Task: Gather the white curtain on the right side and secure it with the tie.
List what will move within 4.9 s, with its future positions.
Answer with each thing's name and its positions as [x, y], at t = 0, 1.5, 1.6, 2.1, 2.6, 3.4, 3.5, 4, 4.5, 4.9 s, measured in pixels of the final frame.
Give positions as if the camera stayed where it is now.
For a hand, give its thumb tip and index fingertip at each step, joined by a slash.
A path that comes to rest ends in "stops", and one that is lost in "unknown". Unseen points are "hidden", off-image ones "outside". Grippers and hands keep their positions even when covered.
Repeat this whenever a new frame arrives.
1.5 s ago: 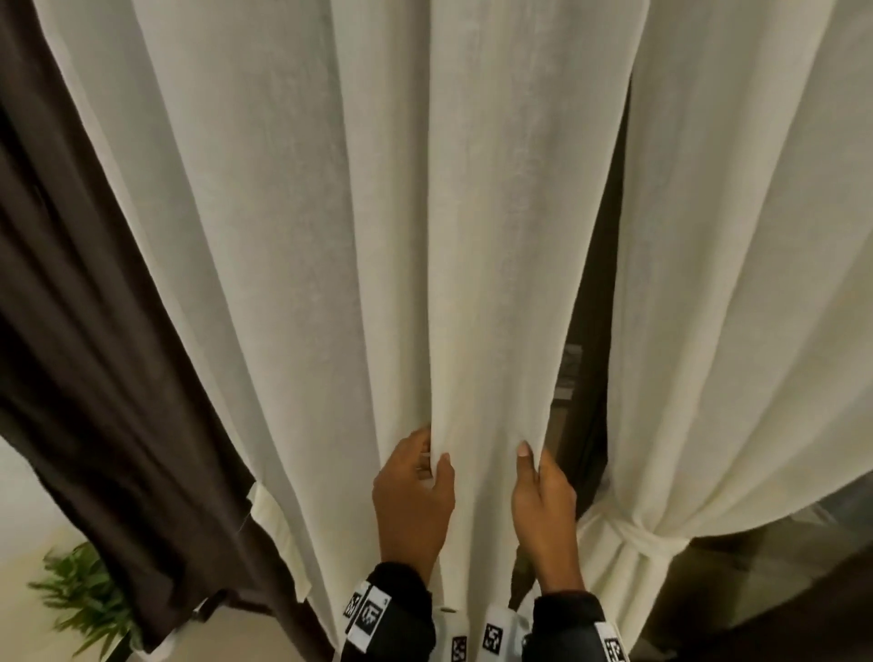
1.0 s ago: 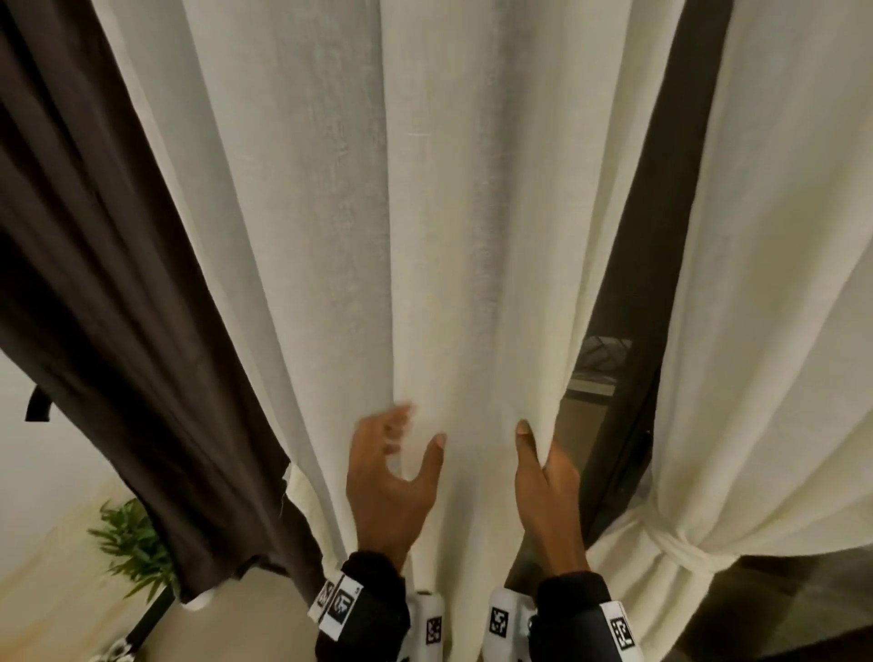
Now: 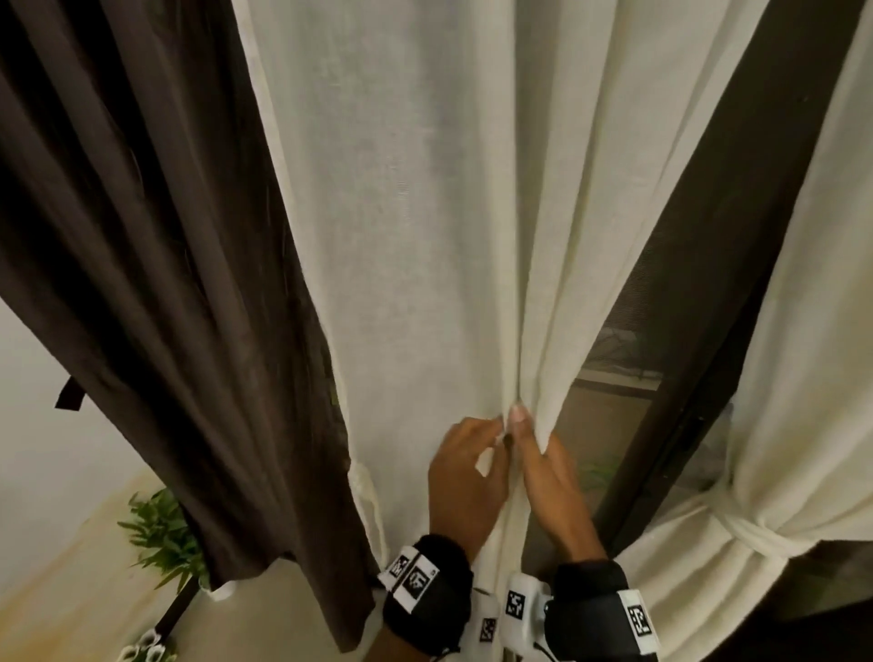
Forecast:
white sheer curtain: [457, 266] [452, 295] [453, 295] [494, 314] [490, 337] [476, 332] [461, 333] [487, 346] [462, 349] [491, 344]
white fabric curtain tie: [367, 508] hidden hidden [474, 511] [476, 520] [501, 529] [515, 540] [527, 529] [487, 549] [445, 490]
left hand: [504, 441]/[512, 429] [474, 505]/[483, 480] [478, 515]/[493, 492] [482, 517]/[490, 514] [493, 532]/[474, 512] [483, 479]/[480, 471] [476, 477]/[472, 466] [514, 536]/[496, 500] [500, 528]/[481, 486] [454, 501]/[453, 470]
right hand: [514, 410]/[498, 414] [504, 450]/[493, 450] [503, 455]/[492, 459] [491, 507]/[480, 494] [491, 562]/[474, 513] [492, 546]/[493, 508] [502, 549]/[508, 529] [541, 481]/[535, 479] [506, 545]/[487, 493] [505, 482]/[511, 464]

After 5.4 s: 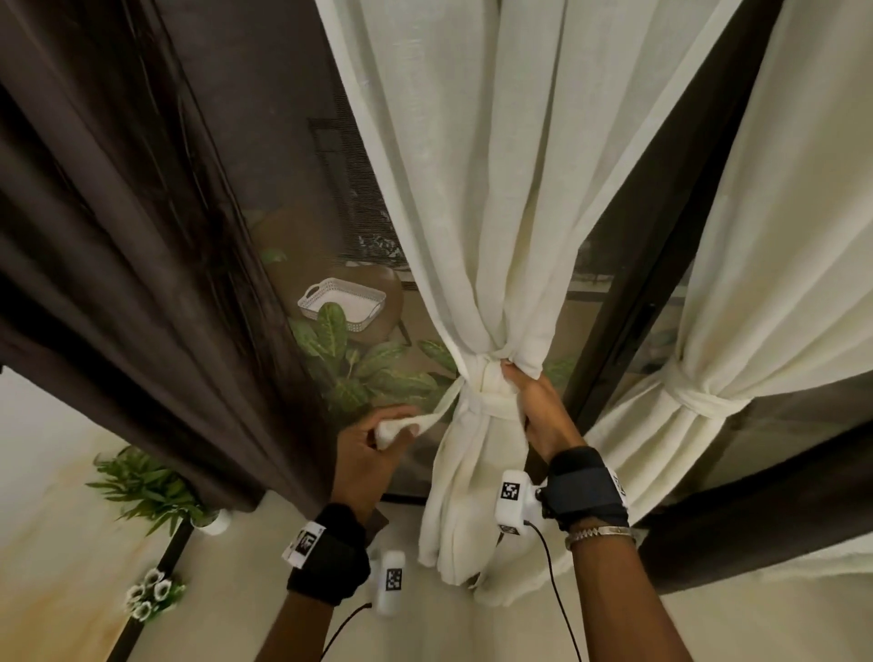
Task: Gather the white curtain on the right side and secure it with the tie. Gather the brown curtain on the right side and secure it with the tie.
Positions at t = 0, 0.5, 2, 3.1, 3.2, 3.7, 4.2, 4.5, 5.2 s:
white sheer curtain: [491, 239] [490, 237] [484, 244] [424, 234] [410, 232] [456, 202] [331, 349] stops
white fabric curtain tie: [443, 407] [471, 410] [475, 412] [451, 407] stops
dark brown curtain: [136, 266] [136, 266] [136, 266] [136, 266] [136, 266] [136, 266] [136, 266] outside outside
left hand: [412, 430]/[411, 409] [429, 476]/[450, 480] [470, 435]/[448, 429] [411, 329]/[414, 313] [396, 314]/[397, 308] [400, 326]/[390, 344] [138, 313]/[124, 300] [137, 270]/[95, 249] [113, 248]/[119, 221]
right hand: [501, 361]/[497, 354] [502, 356]/[499, 353] [494, 366]/[488, 364] [488, 348]/[507, 291] [467, 315]/[484, 282] [529, 288]/[556, 297] [165, 268]/[248, 212] [245, 228]/[275, 213] [173, 202]/[227, 196]

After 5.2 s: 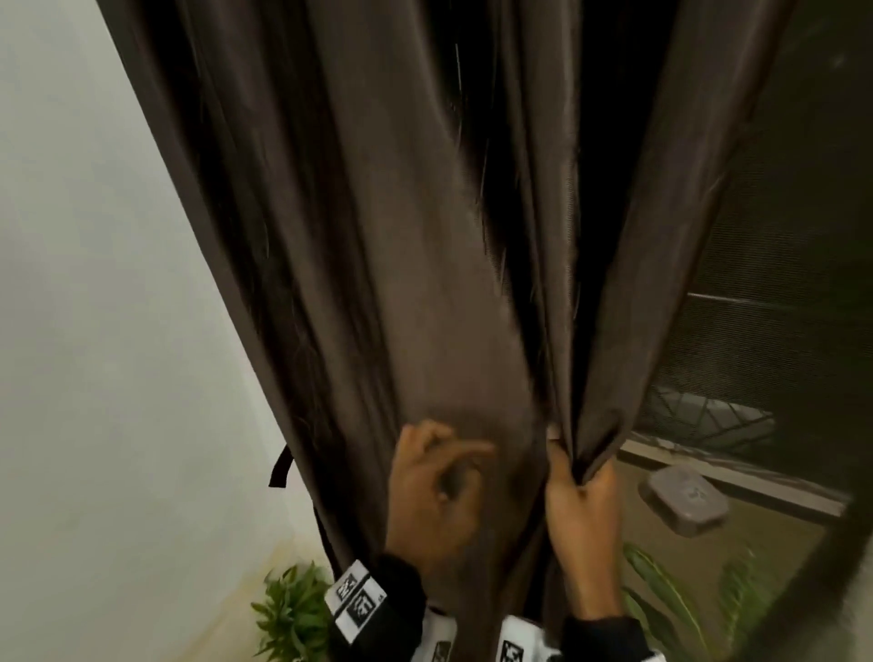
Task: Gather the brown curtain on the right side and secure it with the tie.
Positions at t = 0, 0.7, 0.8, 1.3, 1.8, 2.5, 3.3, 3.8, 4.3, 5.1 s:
dark brown curtain: [457, 287] [354, 250] [335, 257] [318, 228] [326, 237] [424, 359] [435, 375] [419, 374] [423, 380] [444, 374]
brown curtain tie with white tabs: [281, 467] [281, 467] [281, 467] hidden hidden hidden [412, 499] [399, 470] [408, 536] [400, 528]
left hand: [472, 467]/[487, 439] [432, 441]/[438, 406] [423, 460]/[438, 421] [290, 359]/[275, 348] [377, 430]/[387, 412] [410, 482]/[429, 457] [381, 498]/[377, 498] [394, 493]/[403, 491] [405, 487]/[440, 498] [396, 524]/[401, 517]
right hand: [548, 430]/[574, 414] [443, 390]/[456, 382] [403, 385]/[431, 373] [467, 388]/[469, 387] [375, 354]/[385, 354] [427, 488]/[431, 469] [429, 489]/[435, 455] [419, 493]/[427, 460] [409, 521]/[415, 480] [434, 480]/[481, 526]

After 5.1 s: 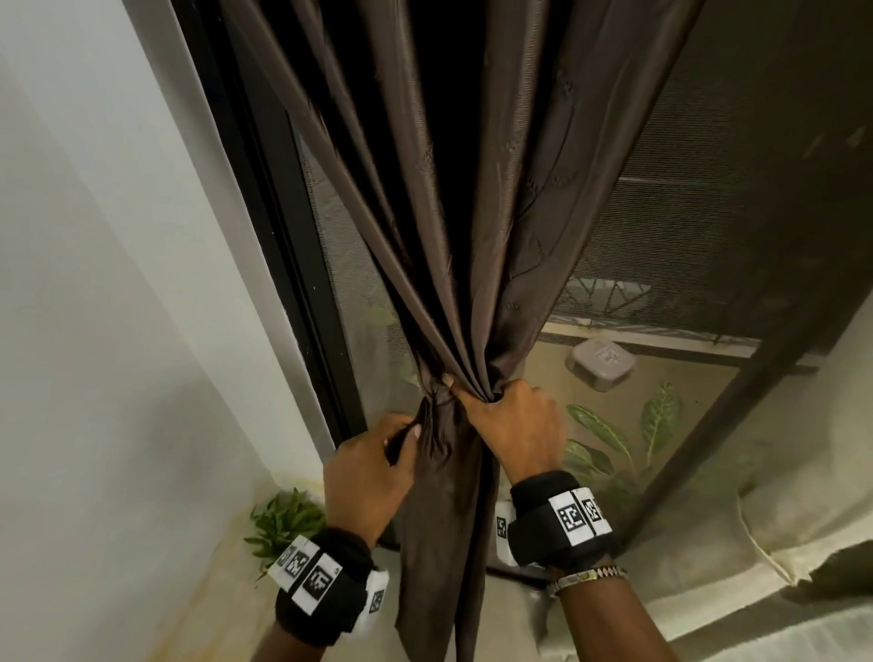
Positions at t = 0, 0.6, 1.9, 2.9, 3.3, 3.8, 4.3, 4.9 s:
dark brown curtain: [471, 259] [474, 267] [407, 270] [421, 272] [422, 273] [445, 274] [475, 281] [463, 293]
brown curtain tie with white tabs: [406, 434] [497, 458] [405, 475] [400, 485] [401, 492] [408, 473] [413, 485] [409, 489]
left hand: [414, 429]/[416, 422] [486, 459]/[506, 449] [420, 478]/[406, 483] [406, 482]/[397, 484] [416, 480]/[392, 484] [418, 470]/[402, 482] [423, 480]/[408, 498] [414, 489]/[404, 498]
right hand: [447, 379]/[495, 413] [455, 404]/[455, 393] [429, 465]/[483, 359] [424, 477]/[407, 435] [423, 485]/[402, 445] [415, 461]/[420, 430] [439, 481]/[435, 444] [433, 497]/[422, 457]

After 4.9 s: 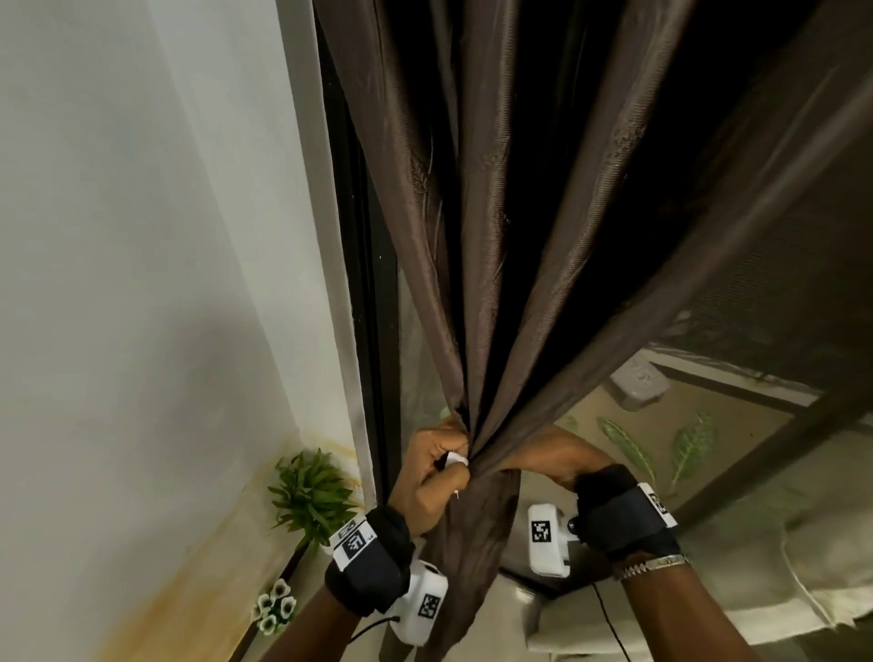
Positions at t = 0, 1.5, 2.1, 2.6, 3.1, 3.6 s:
dark brown curtain: [539, 280] [516, 254] [507, 247] [497, 248] [499, 248] [487, 237]
brown curtain tie with white tabs: [456, 461] [534, 428] [522, 414] [509, 404] [504, 407] [497, 406]
left hand: [464, 461]/[453, 468] [532, 453]/[531, 446] [524, 417]/[522, 422] [515, 411]/[522, 408] [511, 426]/[519, 418] [498, 393]/[510, 404]
right hand: [475, 474]/[471, 433] [523, 404]/[542, 412] [530, 408]/[520, 420] [521, 397]/[516, 391] [522, 415]/[504, 399] [512, 421]/[495, 406]

